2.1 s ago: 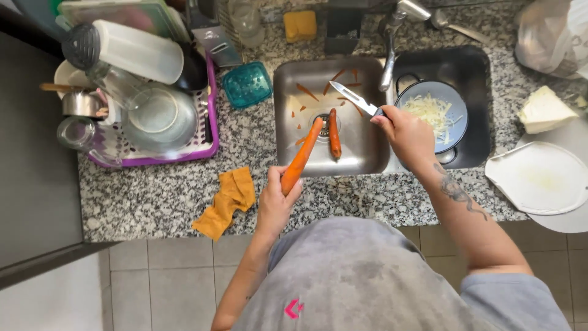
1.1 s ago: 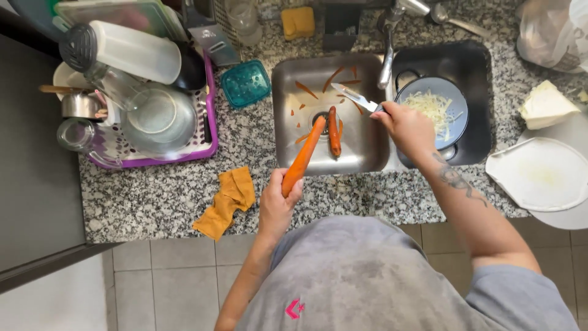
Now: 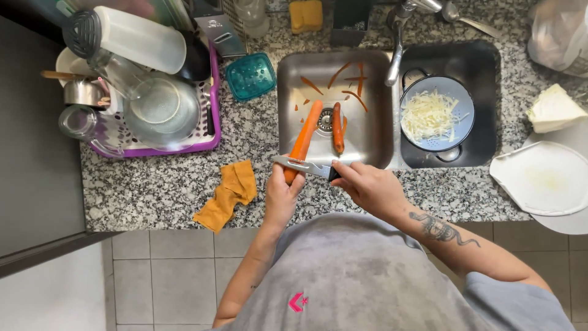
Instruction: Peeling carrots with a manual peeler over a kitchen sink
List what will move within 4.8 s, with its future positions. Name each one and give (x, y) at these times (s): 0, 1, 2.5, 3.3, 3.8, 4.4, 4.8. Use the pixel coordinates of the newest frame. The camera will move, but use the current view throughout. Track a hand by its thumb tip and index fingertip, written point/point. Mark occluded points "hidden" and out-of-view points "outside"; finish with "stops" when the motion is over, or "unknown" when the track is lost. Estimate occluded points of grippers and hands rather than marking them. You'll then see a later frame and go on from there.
long peeled carrot: (303, 142) (303, 151) (311, 127) (307, 134) (303, 144) (314, 129) (326, 137)
black-handled metal peeler: (312, 168) (362, 105) (363, 24) (362, 23) (363, 22) (366, 116) (337, 160)
left hand: (306, 173)/(293, 160) (303, 178)/(290, 163) (316, 145)/(307, 142) (311, 154)/(303, 151) (307, 161)/(300, 159) (308, 152)/(311, 145) (326, 163)/(311, 155)
right hand: (335, 182)/(334, 164) (374, 118)/(378, 110) (373, 43)/(373, 31) (372, 24)/(383, 4) (372, 28)/(373, 6) (369, 137)/(377, 119) (359, 173)/(354, 159)

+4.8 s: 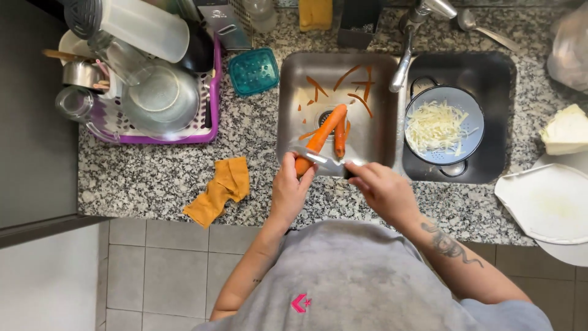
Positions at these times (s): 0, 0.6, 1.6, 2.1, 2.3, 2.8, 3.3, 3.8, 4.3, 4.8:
long peeled carrot: (320, 140) (307, 140) (306, 143) (324, 148) (327, 154) (314, 158) (316, 155) (307, 150) (308, 148) (311, 150)
black-handled metal peeler: (329, 165) (341, 140) (373, 101) (372, 113) (368, 120) (348, 128) (361, 118) (445, 120) (444, 94) (450, 87)
left hand: (317, 167)/(303, 157) (307, 164)/(298, 155) (300, 164)/(298, 153) (333, 188)/(329, 155) (318, 151)/(334, 154) (307, 152)/(321, 145) (311, 155)/(316, 147) (303, 151)/(306, 146) (304, 149)/(307, 143) (308, 151)/(311, 144)
right hand: (352, 180)/(347, 165) (358, 154)/(360, 151) (386, 118)/(385, 108) (384, 131)/(386, 115) (381, 138)/(382, 121) (369, 146)/(365, 134) (375, 132)/(371, 122) (424, 121)/(440, 123) (423, 97)/(427, 97) (413, 92)/(433, 98)

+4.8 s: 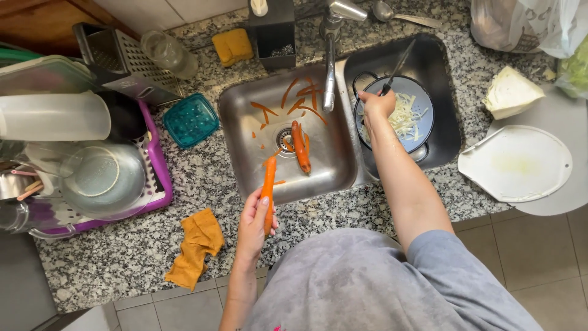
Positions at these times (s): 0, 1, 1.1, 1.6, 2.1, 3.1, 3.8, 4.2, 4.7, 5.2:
black-handled metal peeler: (391, 79) (292, 180) (288, 187) (301, 138) (302, 149) (310, 145) (301, 150) (291, 159) (291, 159) (289, 177)
left hand: (264, 198)/(267, 187) (265, 199)/(260, 184) (266, 201)/(262, 188) (264, 206)/(259, 191) (261, 203)/(265, 193) (265, 205)/(266, 196) (265, 201)/(269, 196) (264, 200)/(273, 197) (268, 200)/(264, 202) (274, 201)/(277, 197)
right hand: (359, 93)/(379, 93) (314, 191)/(307, 175) (311, 193)/(299, 180) (325, 154)/(319, 142) (318, 161)/(314, 150) (324, 159)/(320, 145) (317, 164)/(312, 151) (315, 174)/(307, 162) (313, 174)/(309, 162) (314, 185)/(306, 172)

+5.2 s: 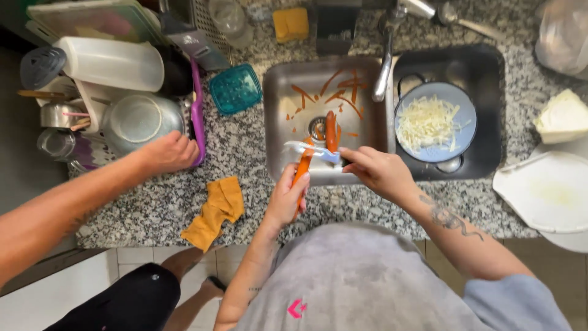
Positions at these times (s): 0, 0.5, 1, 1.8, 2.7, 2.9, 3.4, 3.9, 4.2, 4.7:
long peeled carrot: (302, 168) (303, 167) (302, 172) (319, 177) (311, 159) (304, 154) (299, 161) (302, 160) (294, 160) (297, 160)
black-handled metal peeler: (324, 154) (326, 154) (332, 141) hidden (331, 130) (321, 153) (345, 111) (335, 135) (320, 144) (343, 116)
left hand: (306, 174)/(309, 172) (301, 170)/(308, 168) (297, 171)/(311, 175) (315, 173)/(325, 182) (315, 172)/(315, 158) (307, 166)/(306, 154) (302, 174)/(304, 171) (303, 172)/(302, 167) (302, 171)/(287, 154) (299, 170)/(294, 162)
right hand: (348, 167)/(342, 153) (349, 168)/(341, 152) (354, 159)/(350, 147) (327, 155)/(336, 174) (335, 156)/(340, 131) (345, 167)/(337, 148) (359, 129)/(356, 116) (351, 149)/(345, 138) (341, 161)/(331, 146) (360, 135)/(355, 121)

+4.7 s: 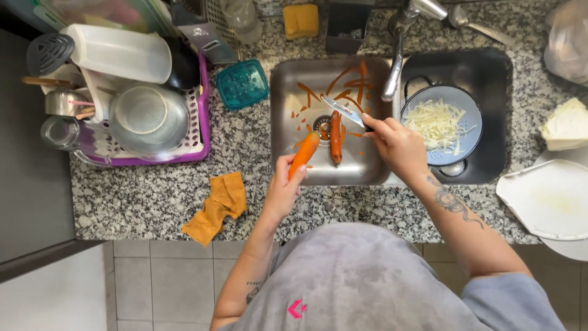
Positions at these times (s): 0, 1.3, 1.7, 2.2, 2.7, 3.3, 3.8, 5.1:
black-handled metal peeler: (352, 115) (331, 130) (330, 145) (325, 144) (346, 117) (341, 126) (337, 127) (359, 110)
right hand: (368, 134)/(364, 120) (347, 148)/(344, 132) (348, 161)/(335, 146) (345, 163)/(340, 147) (363, 136)/(357, 121) (361, 143)/(353, 128) (358, 145)/(350, 129) (376, 130)/(371, 116)

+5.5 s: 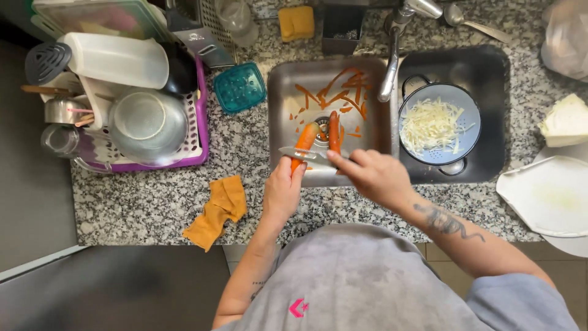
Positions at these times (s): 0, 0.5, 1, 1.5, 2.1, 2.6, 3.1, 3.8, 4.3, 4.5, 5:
long peeled carrot: (302, 150) (301, 154) (298, 156) (304, 154) (303, 157) (305, 159) (305, 156) (308, 158) (325, 172) (327, 172) (311, 156)
black-handled metal peeler: (317, 157) (350, 111) (336, 126) (319, 151) (340, 131) (338, 142) (358, 120) (351, 122) (336, 140) (340, 147) (335, 148)
left hand: (304, 164)/(298, 165) (303, 167)/(298, 160) (301, 168)/(298, 161) (309, 165)/(307, 159) (306, 171)/(302, 159) (306, 171)/(307, 165) (305, 169)/(308, 163) (308, 173)/(301, 156) (316, 173)/(327, 179) (319, 172)/(330, 182) (311, 161)/(314, 161)
right hand: (344, 170)/(333, 158) (367, 127)/(359, 109) (357, 144)/(349, 129) (344, 166)/(332, 152) (358, 147)/(351, 132) (353, 154)/(344, 141) (371, 138)/(364, 122) (365, 138)/(359, 124) (342, 161)/(339, 153) (341, 156)/(340, 159) (346, 129)/(332, 155)

